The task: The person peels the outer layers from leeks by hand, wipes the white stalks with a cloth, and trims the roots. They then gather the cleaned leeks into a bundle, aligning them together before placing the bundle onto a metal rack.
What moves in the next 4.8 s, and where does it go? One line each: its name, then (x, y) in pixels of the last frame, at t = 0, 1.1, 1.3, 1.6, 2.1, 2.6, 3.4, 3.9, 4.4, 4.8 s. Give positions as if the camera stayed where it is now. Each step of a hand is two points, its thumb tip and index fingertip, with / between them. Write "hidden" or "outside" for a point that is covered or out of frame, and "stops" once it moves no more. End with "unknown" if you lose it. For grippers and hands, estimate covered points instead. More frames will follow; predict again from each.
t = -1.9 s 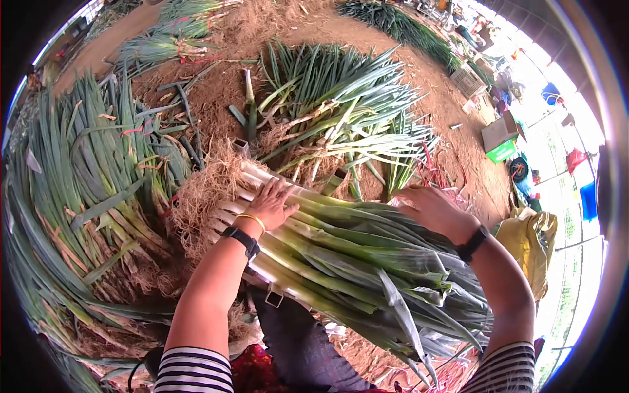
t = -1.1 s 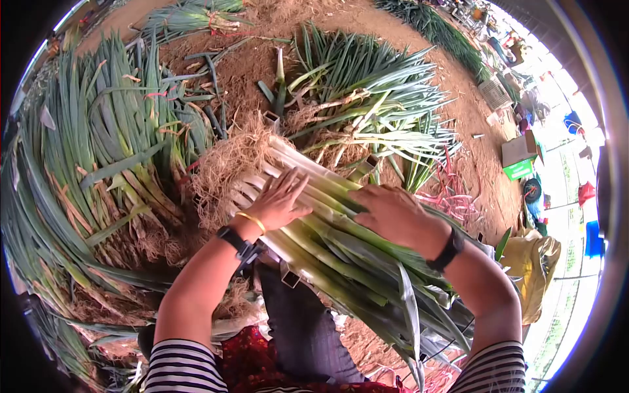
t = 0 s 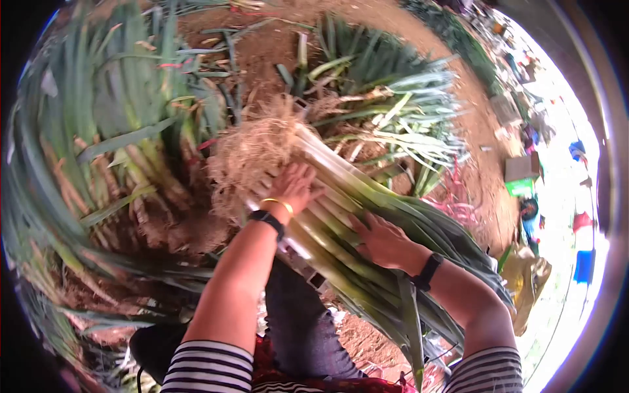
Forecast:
leek with long green leaves: hidden hidden hidden (89, 259) (89, 259) (94, 266) hidden (74, 343) (73, 360) (70, 368)
left hand: (322, 195)/(314, 175) (80, 332)/(77, 318) (73, 335)/(72, 321) (74, 342)/(71, 329) (76, 353)/(73, 342) (78, 353)/(76, 342) unknown
right hand: (361, 249)/(355, 216) (178, 296)/(173, 269) (172, 311)/(168, 281) (185, 329)/(174, 317) (157, 307)/(158, 293) (132, 327)/(132, 318) unknown

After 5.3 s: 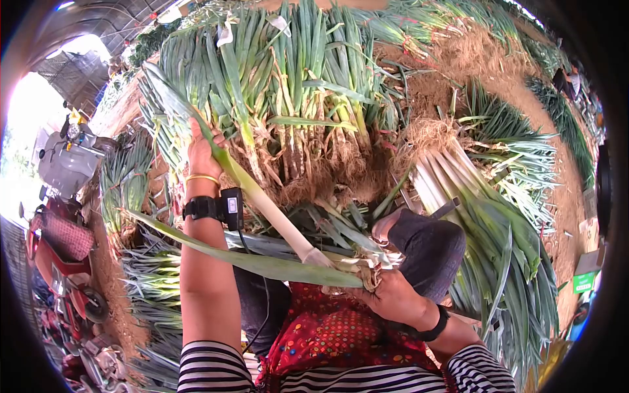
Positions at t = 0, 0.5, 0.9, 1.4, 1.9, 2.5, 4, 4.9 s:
leek with long green leaves: (222, 157) (188, 147) (212, 166) (246, 184) (249, 172) (250, 175) (110, 185) (171, 196)
left hand: (190, 118)/(208, 127) (151, 109)/(172, 118) (175, 146)/(213, 141) (208, 175)/(260, 172) (229, 153)/(228, 138) (239, 175)/(241, 153) (68, 170)/(86, 141) (118, 182)/(142, 147)
right hand: (352, 291)/(349, 274) (406, 286)/(409, 280) (333, 204)/(340, 194) (312, 127)/(308, 127) (304, 200)/(303, 181) (279, 173)/(278, 176) (366, 246)/(367, 239) (276, 223)/(274, 217)

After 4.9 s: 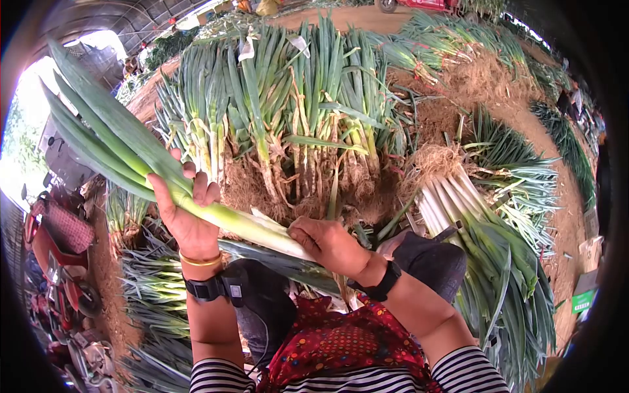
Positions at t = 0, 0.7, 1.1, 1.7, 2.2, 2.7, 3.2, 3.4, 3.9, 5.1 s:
leek with long green leaves: (192, 201) (230, 204) (214, 194) (227, 202) (230, 202) (200, 202) (197, 193) (198, 196) (223, 185) (173, 176)
left hand: (149, 181)/(177, 150) (219, 183)/(232, 158) (206, 165)/(203, 146) (213, 170)/(217, 151) (219, 173)/(223, 151) (190, 173)/(188, 153) (169, 161)/(181, 135) (164, 169)/(183, 127) (233, 177)/(242, 174) (179, 175)/(188, 166)
right hand: (295, 235)/(293, 229) (300, 250)/(301, 253) (307, 256)/(305, 235) (287, 232)/(283, 227) (284, 225)/(282, 224) (367, 198)/(364, 199) (317, 256)/(305, 253) (317, 254)/(306, 259) (319, 246)/(318, 253) (320, 276)/(311, 280)

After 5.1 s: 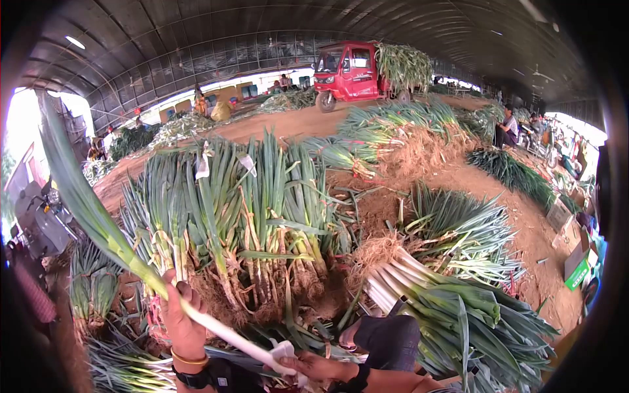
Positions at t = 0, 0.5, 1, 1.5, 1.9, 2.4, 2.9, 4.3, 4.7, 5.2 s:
leek with long green leaves: (157, 285) (164, 297) (164, 287) (169, 300) (166, 305) (158, 305) (166, 308) (147, 299) (125, 310) (141, 327)
left hand: (167, 286)/(173, 281) (175, 295)/(180, 304) (166, 287)/(173, 286) (171, 294)/(178, 301) (165, 301)/(170, 294) (150, 308)/(161, 298) (165, 300)/(168, 297) (136, 278)/(142, 289) (114, 290)/(122, 306) (125, 307)/(135, 319)
right hand: (283, 362)/(278, 367) (284, 360)/(285, 364) (280, 359)/(272, 365) (283, 357)/(281, 360) (285, 364)/(280, 363) (286, 364)/(278, 373) (289, 361)/(288, 364) (280, 347)/(276, 342) (317, 357)/(310, 344) (240, 343)/(237, 322)

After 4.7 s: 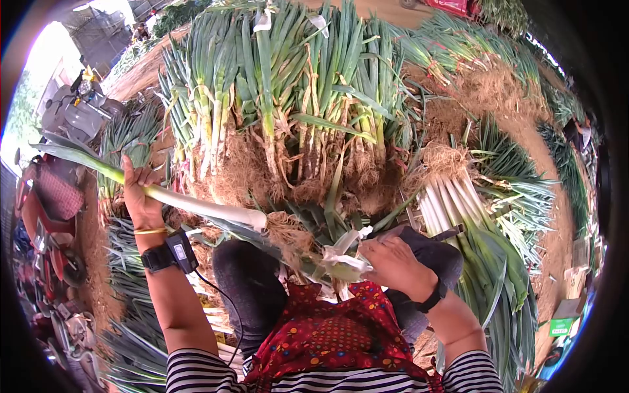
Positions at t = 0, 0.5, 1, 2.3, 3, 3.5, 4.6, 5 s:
leek with long green leaves: (135, 183) (147, 204) (143, 221) (153, 239) (130, 275) (146, 320) hidden hidden
leek with long green leaves: hidden hidden hidden hidden (248, 120) (248, 120) (251, 112) (222, 91)
left hand: (124, 157)/(131, 177) (134, 179)/(145, 192) (125, 199)/(134, 206) (128, 230)/(136, 225) (112, 263)/(117, 263) (141, 309)/(142, 313) (206, 144)/(206, 143) (219, 139)/(223, 135)
right hand: (361, 268)/(359, 249) (279, 233)/(281, 201) (278, 234)/(271, 220) (322, 234)/(324, 228) (273, 261)/(280, 258) (364, 250)/(364, 244) (266, 161)/(281, 148) (266, 152)/(270, 153)

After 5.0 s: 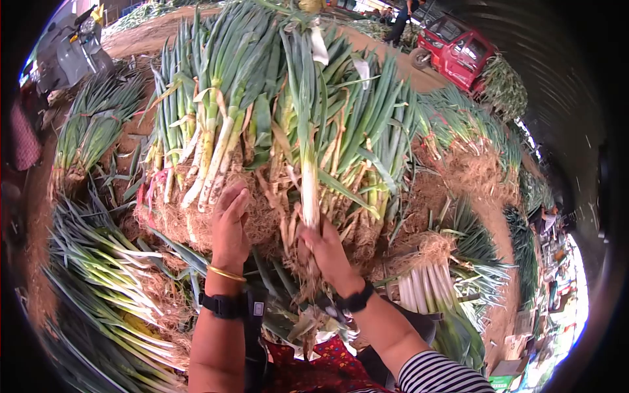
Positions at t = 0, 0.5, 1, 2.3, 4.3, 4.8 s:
leek with long green leaves: (309, 157) (330, 273) (289, 290) (280, 275) (225, 242) (203, 234)
left hand: (242, 192)/(243, 183) (292, 211)/(311, 210) (252, 220)/(268, 190) (266, 220)/(244, 203) (203, 197)/(212, 190) (174, 200)/(184, 191)
right hand: (303, 231)/(304, 231) (325, 333)/(329, 310) (348, 280)/(345, 277) (323, 265)/(319, 265) (360, 299)/(358, 292) (359, 338)/(360, 315)

